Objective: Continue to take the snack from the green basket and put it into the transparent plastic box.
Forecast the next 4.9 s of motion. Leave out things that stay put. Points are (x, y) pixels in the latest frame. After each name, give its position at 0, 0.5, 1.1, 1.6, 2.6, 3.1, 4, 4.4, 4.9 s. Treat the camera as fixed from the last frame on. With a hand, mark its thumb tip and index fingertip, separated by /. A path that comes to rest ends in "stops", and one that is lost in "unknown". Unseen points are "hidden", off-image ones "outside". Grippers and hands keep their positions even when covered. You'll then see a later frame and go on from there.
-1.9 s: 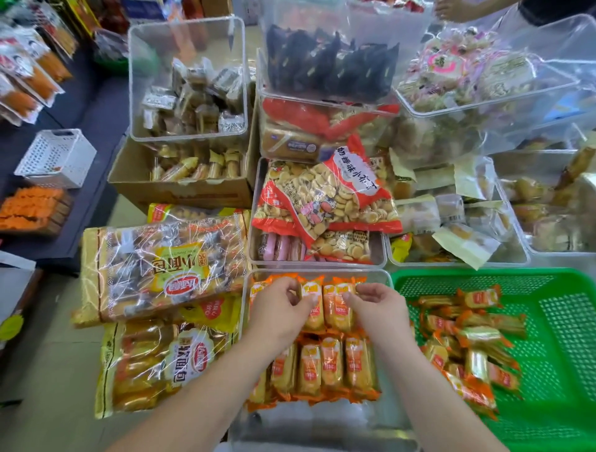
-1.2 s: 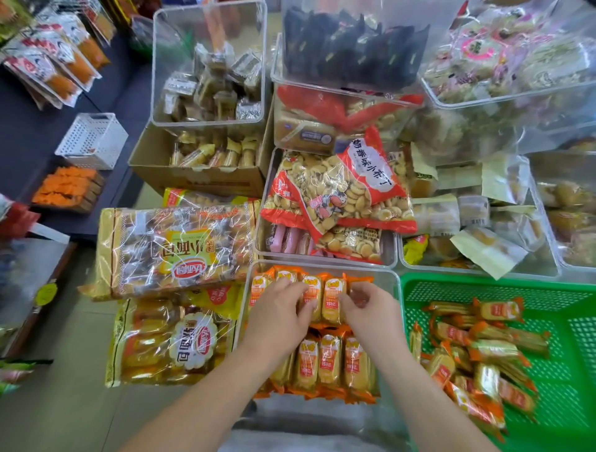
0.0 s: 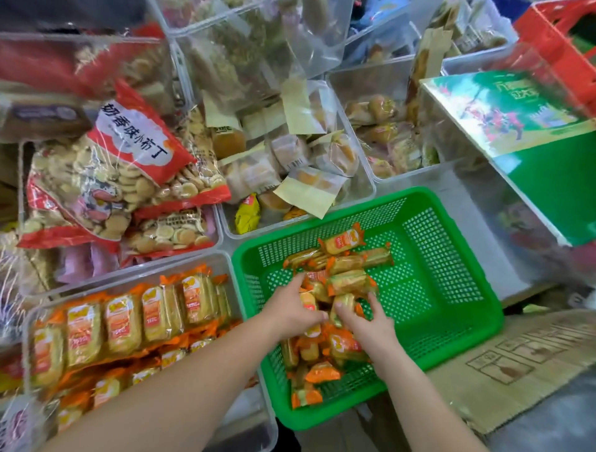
orange-wrapped snack cake: hidden hidden (349, 296) (327, 298) (179, 307) (181, 303) (173, 307) stops
orange-wrapped snack cake: hidden hidden (326, 294) (284, 296) outside outside outside outside outside
orange-wrapped snack cake: hidden hidden hidden (271, 284) hidden hidden outside outside outside
orange-wrapped snack cake: (308, 308) (322, 315) (307, 307) (259, 313) outside outside outside outside outside
left hand: (334, 322)/(305, 273) (354, 334)/(331, 272) (335, 322)/(317, 256) (290, 313)/(280, 265) (8, 446)/outside outside outside outside outside
right hand: (333, 301)/(363, 288) (349, 303)/(346, 288) (335, 304)/(334, 281) (334, 290)/(335, 272) (175, 288)/(200, 267) (169, 283)/(198, 269) (23, 395)/(8, 380) (21, 451)/(7, 423) (12, 446)/(26, 425)

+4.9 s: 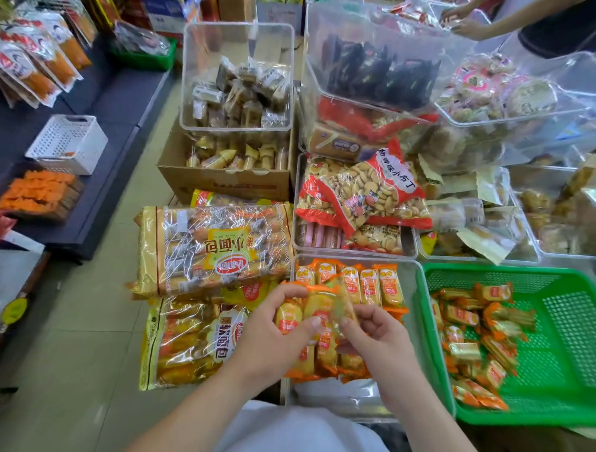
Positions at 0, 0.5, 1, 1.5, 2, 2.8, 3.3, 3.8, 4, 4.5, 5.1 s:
orange-wrapped snack cake: (343, 315) (317, 314) (316, 330) (329, 344) (318, 346) (310, 343) (305, 340) stops
orange-wrapped snack cake: (318, 309) (304, 310) (294, 317) (272, 318) (271, 322) (300, 325) (352, 338) (329, 339) (328, 338) (328, 341) hidden
orange-wrapped snack cake: (289, 319) (278, 319) (264, 323) (244, 322) (243, 326) (269, 331) (271, 332) (286, 345) (284, 346) (300, 343) (361, 341)
orange-wrapped snack cake: hidden hidden hidden (249, 359) hidden hidden hidden hidden hidden (299, 391) (338, 329)
left hand: (320, 317)/(311, 293) (304, 320)/(298, 294) (288, 326)/(292, 292) (272, 322)/(270, 290) (267, 330)/(269, 298) (296, 337)/(296, 301) (304, 334)/(274, 278) (310, 352)/(290, 293) (311, 350)/(289, 293) (335, 351)/(299, 281) (344, 349)/(343, 304)
right hand: (340, 321)/(342, 314) (326, 318)/(321, 317) (306, 340)/(318, 323) (321, 343)/(339, 327) (312, 333)/(331, 312) (300, 318)/(300, 309) (349, 333)/(357, 311) (331, 336)/(345, 348) (327, 336)/(344, 352) (337, 327)/(346, 364) (373, 323)/(368, 325)

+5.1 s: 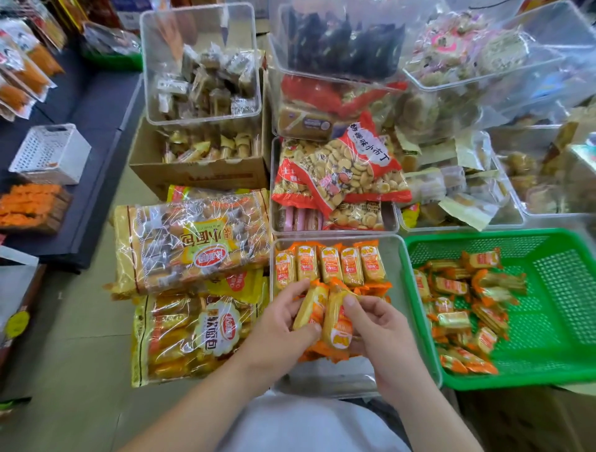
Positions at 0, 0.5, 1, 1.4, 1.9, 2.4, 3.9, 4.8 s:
orange-wrapped snack cake: (339, 319) (364, 316) (377, 323) (358, 320) (351, 320) (382, 321) (355, 318) (355, 318)
orange-wrapped snack cake: (311, 308) (308, 320) (340, 322) (336, 321) (334, 324) hidden (333, 322) (333, 322)
orange-wrapped snack cake: hidden hidden hidden hidden hidden hidden (494, 310) (513, 312)
left hand: (319, 327)/(316, 283) (310, 321)/(305, 301) (350, 321)/(338, 289) (343, 314)/(331, 274) (344, 317)/(333, 296) (399, 308)/(393, 298) (505, 305)/(461, 279) (482, 322)/(492, 287)
right hand: (345, 299)/(344, 302) (365, 326)/(364, 304) (373, 312)/(385, 289) (361, 306)/(370, 289) (360, 312)/(368, 305) (417, 310)/(421, 308) (504, 303)/(492, 284) (507, 295)/(510, 274)

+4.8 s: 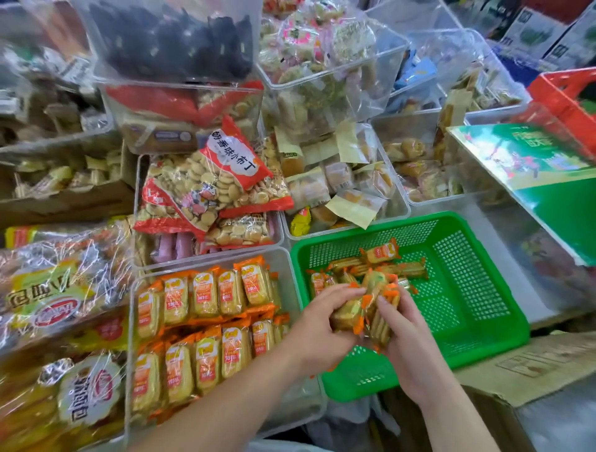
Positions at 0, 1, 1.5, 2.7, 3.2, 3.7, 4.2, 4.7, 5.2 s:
orange-wrapped snack cake: (383, 317) (331, 317) (304, 326) (269, 338) (269, 337) hidden hidden hidden hidden
orange-wrapped snack cake: (372, 287) (290, 313) (256, 329) (122, 371) (101, 379) (114, 373) (88, 343) (118, 352) (132, 354)
orange-wrapped snack cake: (348, 312) (282, 322) (238, 335) (88, 377) (64, 389) (84, 384) (103, 379) (77, 348) (52, 359)
orange-wrapped snack cake: hidden hidden hidden (99, 440) (76, 451) hidden hidden hidden (49, 426)
left hand: (356, 333)/(364, 293) (314, 315)/(298, 295) (265, 335)/(255, 310) (126, 376)/(101, 319) (102, 391)/(88, 325) (147, 393)/(121, 321) (127, 378)/(70, 315) (81, 346)/(47, 307) (38, 354)/(17, 323)
right hand: (374, 301)/(381, 275) (298, 312)/(308, 315) (279, 324)/(278, 324) (249, 347)/(264, 333) (249, 347)/(264, 336) (46, 403)/(113, 382) (104, 335)/(103, 328) (108, 373)/(119, 316) (127, 336)/(152, 308)

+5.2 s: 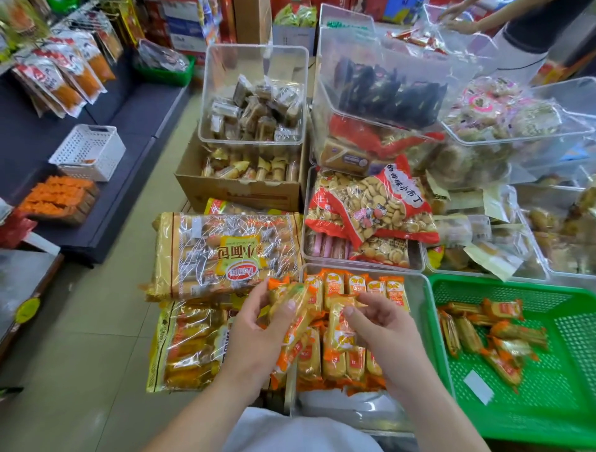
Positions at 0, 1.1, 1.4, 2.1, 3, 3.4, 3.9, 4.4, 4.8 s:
orange-wrapped snack cake: (341, 322) (313, 290) (311, 288) (311, 291) hidden hidden hidden (314, 284) (314, 284)
orange-wrapped snack cake: (292, 306) (266, 282) (265, 283) (271, 285) (312, 289) (348, 301) (349, 313) (343, 291) (337, 287)
orange-wrapped snack cake: hidden hidden hidden hidden (299, 283) (309, 306) (305, 314) (295, 312) (283, 302)
orange-wrapped snack cake: hidden hidden hidden hidden hidden (311, 283) (310, 288) (286, 295) (274, 286)
orange-wrapped snack cake: (287, 354) (257, 319) (258, 319) (264, 319) (282, 340) (289, 348) (298, 357) (293, 348) (283, 335)
left hand: (292, 299)/(265, 272) (271, 284)/(257, 254) (269, 283)/(253, 254) (276, 284)/(259, 254) (318, 318)/(298, 267) (323, 307)/(303, 265) (316, 311)/(291, 275) (309, 307)/(279, 272) (297, 298)/(268, 265)
right hand: (345, 308)/(355, 292) (304, 277)/(323, 262) (306, 275)/(327, 261) (311, 285)/(320, 273) (321, 285)/(324, 276) (344, 283)/(353, 268) (348, 306)/(362, 277) (341, 277)/(357, 271) (334, 275)/(347, 271)

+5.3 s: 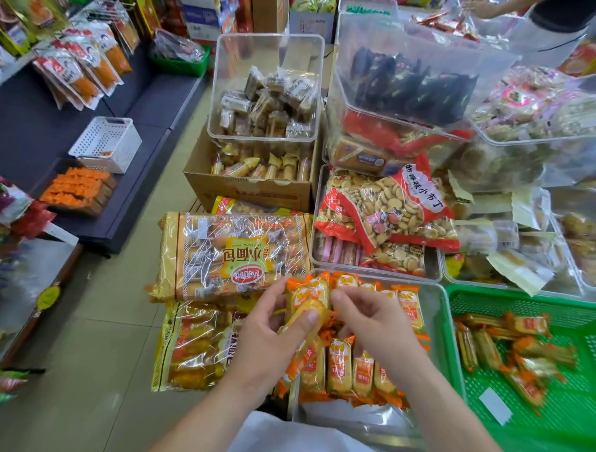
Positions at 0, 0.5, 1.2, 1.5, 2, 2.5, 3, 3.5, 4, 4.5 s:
orange-wrapped snack cake: (310, 314) (388, 339) (374, 302) (372, 298) stops
orange-wrapped snack cake: (300, 295) (337, 325) (319, 319) (326, 324) (388, 331) (405, 308) (395, 306) (409, 309) stops
orange-wrapped snack cake: (292, 365) (329, 380) (310, 374) (312, 379) (367, 385) (364, 346) (372, 349) (430, 342) (421, 311) (420, 308)
left hand: (316, 313)/(291, 274) (339, 330)/(333, 301) (315, 319)/(315, 305) (320, 321)/(320, 308) (380, 330)/(381, 321) (383, 341)/(360, 297) (379, 332)/(358, 312) (422, 342)/(406, 330) (392, 348)/(386, 334) (390, 345)/(380, 322)
right hand: (335, 294)/(332, 295) (402, 319)/(411, 319) (378, 304)/(385, 312) (376, 298)/(380, 309) (381, 328)/(382, 343) (403, 294)/(414, 296) (393, 290)/(406, 287) (437, 340)/(433, 332) (424, 294)/(435, 289) (440, 301)/(439, 303)

